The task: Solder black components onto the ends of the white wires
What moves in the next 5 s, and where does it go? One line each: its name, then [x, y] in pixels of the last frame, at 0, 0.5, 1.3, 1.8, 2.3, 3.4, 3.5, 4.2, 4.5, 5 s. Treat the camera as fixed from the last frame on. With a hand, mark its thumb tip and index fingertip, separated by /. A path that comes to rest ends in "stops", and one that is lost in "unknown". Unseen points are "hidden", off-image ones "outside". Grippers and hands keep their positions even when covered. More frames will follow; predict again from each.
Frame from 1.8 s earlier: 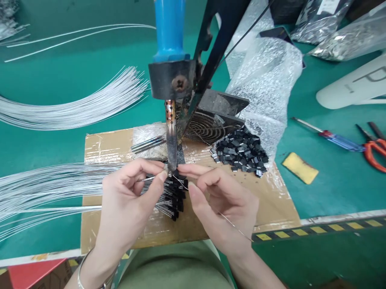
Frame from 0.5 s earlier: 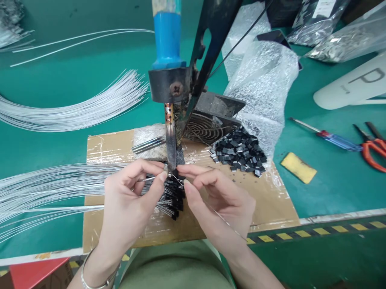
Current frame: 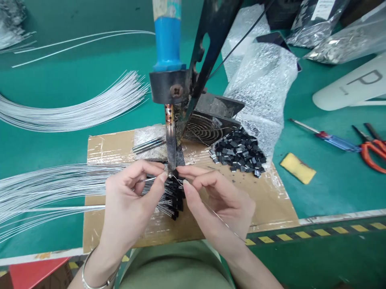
right hand: [185, 186]/[189, 196] [184, 185]/[187, 195] [183, 186]/[185, 194] [182, 187]/[183, 194] [182, 186]/[182, 191] stops

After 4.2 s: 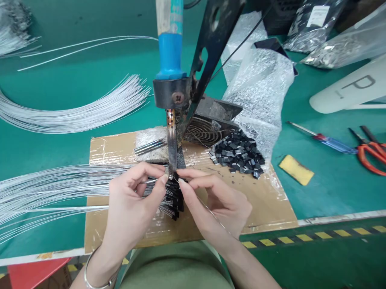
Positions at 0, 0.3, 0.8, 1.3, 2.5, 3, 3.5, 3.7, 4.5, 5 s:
thin silver solder wire: [211, 212] [211, 213] [210, 212] [211, 212] [210, 211] [211, 211] [210, 212] [232, 199] [271, 181] [267, 183]
white wires with black component: [150, 181] [150, 182] [149, 181] [149, 180] [150, 183] [150, 183] [149, 185] [148, 186] [106, 155] [94, 151]
left hand: [167, 176]/[167, 182] [168, 176]/[167, 181] [169, 177]/[168, 181] [168, 176]/[168, 180] [169, 178]/[169, 182] [168, 178]/[169, 184] [168, 181]/[168, 185] [164, 181]/[164, 186] [114, 126]/[112, 127] [89, 150]/[93, 156]
right hand: [183, 185]/[183, 192] [182, 185]/[182, 191] [182, 185]/[182, 191] [182, 184]/[181, 190] [181, 186]/[182, 190] [181, 186]/[181, 190] [181, 188]/[181, 195] [214, 171]/[214, 179] [300, 171]/[255, 166] [282, 169]/[251, 172]

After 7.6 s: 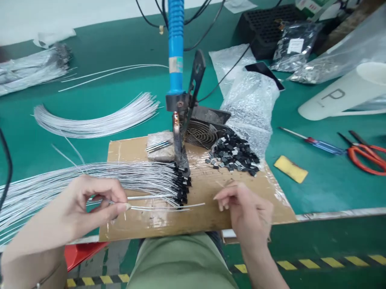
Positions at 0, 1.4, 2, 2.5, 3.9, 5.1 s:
thin silver solder wire: [226, 190] [204, 203] [218, 181] [212, 200] [210, 193] [214, 194]
pair of white wires: [131, 208] [118, 191] [124, 190] [127, 188] stops
right hand: [238, 186]/[217, 198] [183, 199]/[187, 211] [234, 176]/[215, 189] [185, 188]/[180, 187] [186, 184]/[183, 189] [193, 182]/[185, 190]

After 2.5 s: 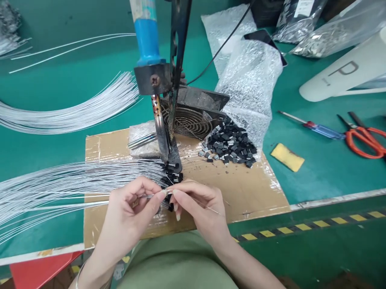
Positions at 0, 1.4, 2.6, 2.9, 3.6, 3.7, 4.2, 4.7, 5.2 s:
thin silver solder wire: [205, 206] [202, 199] [207, 199] [206, 207] [204, 205] [204, 204] [205, 201] stops
right hand: [173, 193]/[168, 193] [175, 189]/[172, 194] [183, 186]/[174, 194] [177, 192]/[172, 191] [174, 192]/[172, 192] [175, 191]/[172, 192] [177, 192]/[175, 195] stops

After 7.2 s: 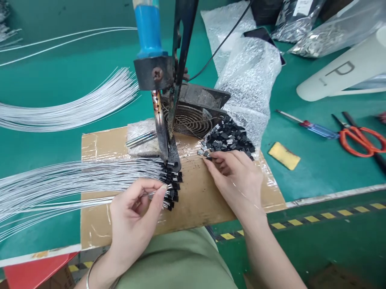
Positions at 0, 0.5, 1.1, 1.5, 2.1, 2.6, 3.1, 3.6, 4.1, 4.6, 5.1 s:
thin silver solder wire: [236, 187] [235, 188] [211, 197] [207, 204] [207, 207] [197, 182] [213, 202] [212, 190] [209, 190] stops
small black component: [207, 155] [212, 157] [178, 183] [171, 188] [171, 188] [170, 183] [166, 173] [165, 168] stops
left hand: [161, 188]/[163, 191] [162, 188]/[161, 194] [163, 187]/[161, 193] [167, 188]/[167, 194] [168, 186]/[168, 193] [167, 181]/[167, 188] [165, 174]/[163, 178] [163, 169]/[161, 173] [161, 166]/[160, 170] stops
right hand: [209, 159]/[210, 157] [210, 160]/[209, 166] [181, 181]/[176, 179] [175, 186]/[168, 183] [177, 192]/[168, 182] [197, 182]/[179, 166] [183, 178]/[189, 191] [183, 168]/[189, 182] [178, 169]/[186, 180] stops

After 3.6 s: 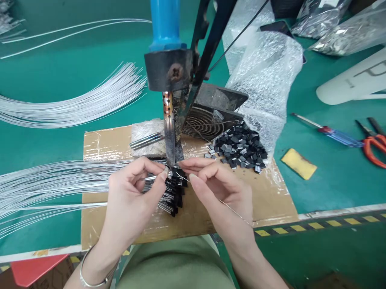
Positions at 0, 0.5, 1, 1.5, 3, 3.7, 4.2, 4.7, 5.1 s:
thin silver solder wire: [222, 201] [219, 202] [217, 202] [217, 202] [215, 205] [215, 206] [214, 206] [210, 207] [210, 207]
right hand: [190, 175]/[197, 191] [184, 175]/[193, 189] [185, 176]/[192, 190] [184, 176]/[192, 191] [183, 177]/[189, 193] [183, 177]/[187, 191] [182, 177]/[186, 189] [181, 179]/[183, 189] [181, 179]/[183, 191]

